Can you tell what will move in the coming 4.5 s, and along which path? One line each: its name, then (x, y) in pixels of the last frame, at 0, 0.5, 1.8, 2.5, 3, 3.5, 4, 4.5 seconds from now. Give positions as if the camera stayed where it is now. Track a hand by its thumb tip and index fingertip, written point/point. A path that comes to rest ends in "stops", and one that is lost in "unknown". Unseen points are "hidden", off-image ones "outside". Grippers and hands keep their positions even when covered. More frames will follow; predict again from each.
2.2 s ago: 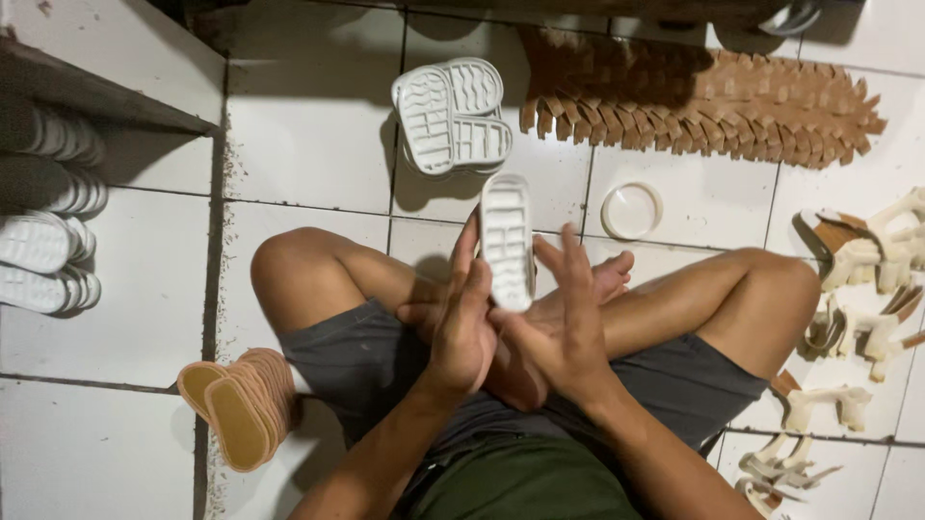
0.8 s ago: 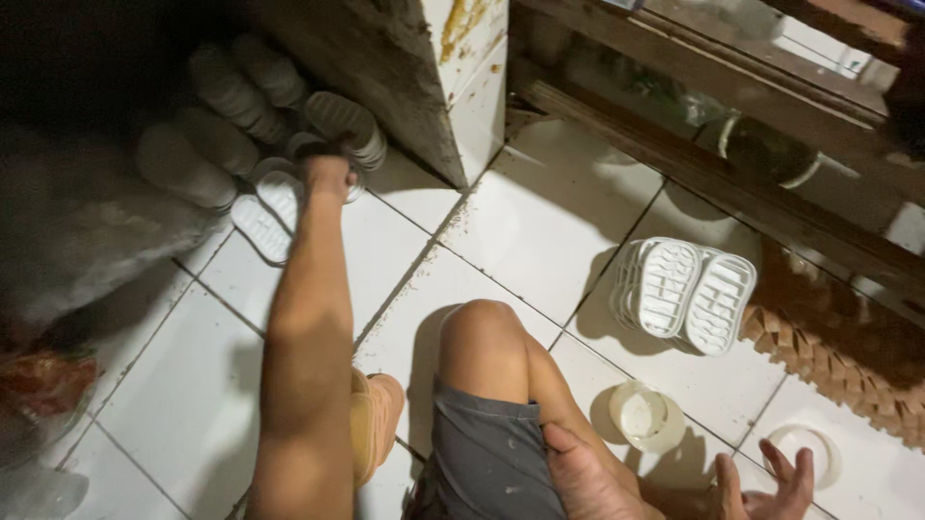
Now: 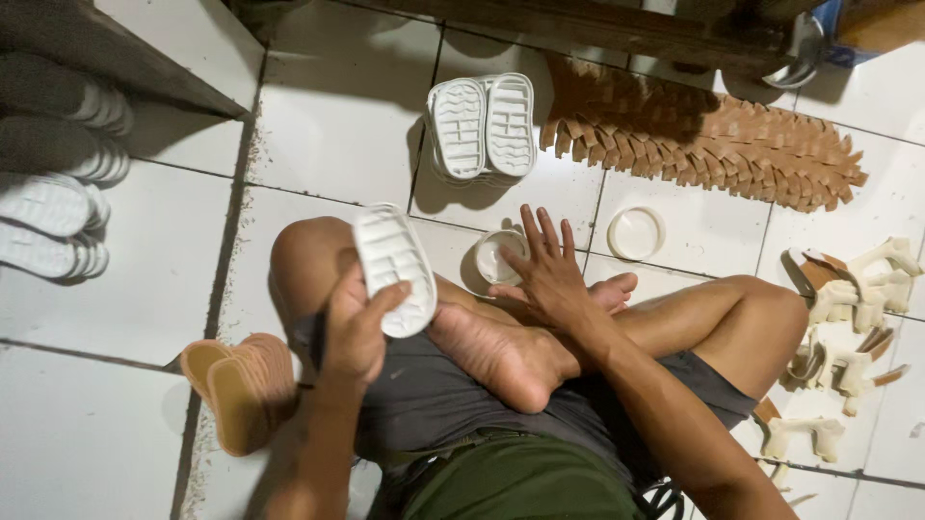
white ribbed shoe sole: (393, 269) (519, 340) (436, 264) (491, 317) (551, 331) (569, 295) (543, 246) (569, 293)
left hand: (402, 286)/(400, 252) (520, 368)/(529, 331) (430, 246)/(420, 227) (496, 342)/(499, 277) (552, 354)/(544, 280) (571, 316)/(568, 246) (559, 282)/(529, 212) (525, 273)/(548, 234)
right hand: (491, 295)/(503, 250) (598, 395)/(582, 316) (512, 311)/(515, 263) (565, 359)/(556, 305) (596, 393)/(577, 299) (582, 379)/(576, 285) (549, 385)/(564, 314) (567, 387)/(542, 303)

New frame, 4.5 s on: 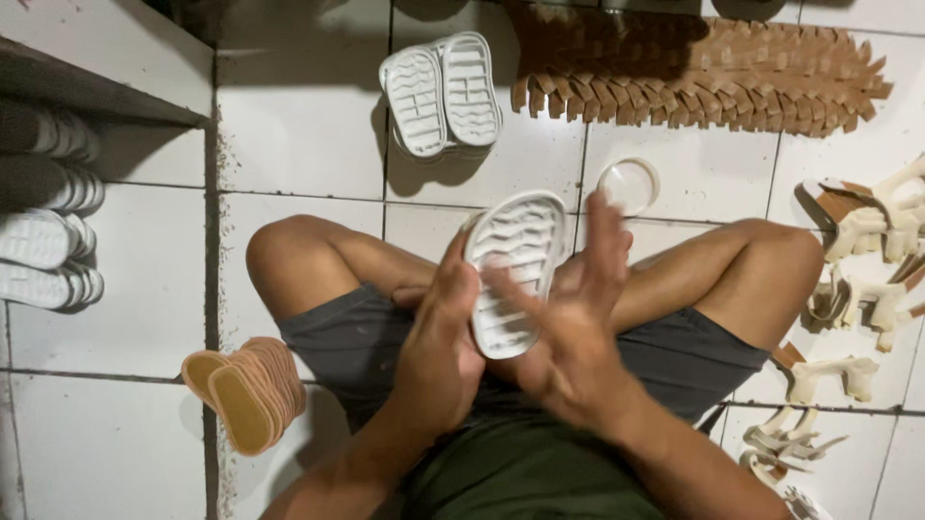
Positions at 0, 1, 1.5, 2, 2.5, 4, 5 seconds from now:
white ribbed shoe sole: (513, 273) (455, 251) (486, 305) (460, 276) (453, 175) (432, 64) (432, 64)
white ribbed shoe sole: hidden hidden hidden hidden hidden outside (417, 286)
left hand: (455, 260)/(489, 210) (408, 261)/(427, 198) (447, 314)/(477, 258) (415, 266)/(465, 248) (376, 162)/(387, 138) outside (425, 298)/(430, 254)
right hand: (515, 376)/(489, 287) (474, 390)/(481, 285) (498, 355)/(480, 258) (454, 419)/(448, 314) (531, 149)/(531, 115) (552, 236)/(581, 192) (508, 286)/(522, 266)

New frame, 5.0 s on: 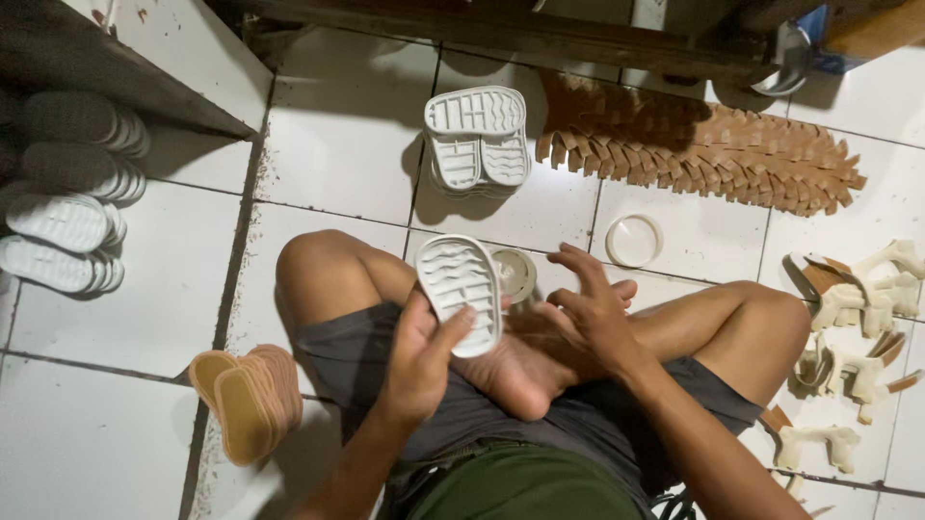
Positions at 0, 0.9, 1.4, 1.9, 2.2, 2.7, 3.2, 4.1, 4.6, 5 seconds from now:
white ribbed shoe sole: (460, 295) (537, 274) (474, 243) (453, 278) (518, 331) (544, 299) (553, 266) (514, 301) (507, 288) (482, 261)
left hand: (467, 306)/(473, 269) (548, 303)/(541, 268) (469, 261)/(450, 211) (452, 288)/(442, 246) (518, 348)/(522, 310) (545, 323)/(540, 269) (561, 288)/(543, 237) (486, 270)/(521, 249) (487, 263)/(522, 242) (449, 240)/(482, 207)
right hand: (531, 311)/(543, 295) (583, 418)/(578, 328) (527, 315)/(518, 288) (525, 308)/(540, 289) (586, 394)/(567, 312) (585, 388)/(566, 311) (591, 409)/(573, 324) (507, 397)/(521, 294) (494, 416)/(489, 309) (486, 421)/(485, 327)

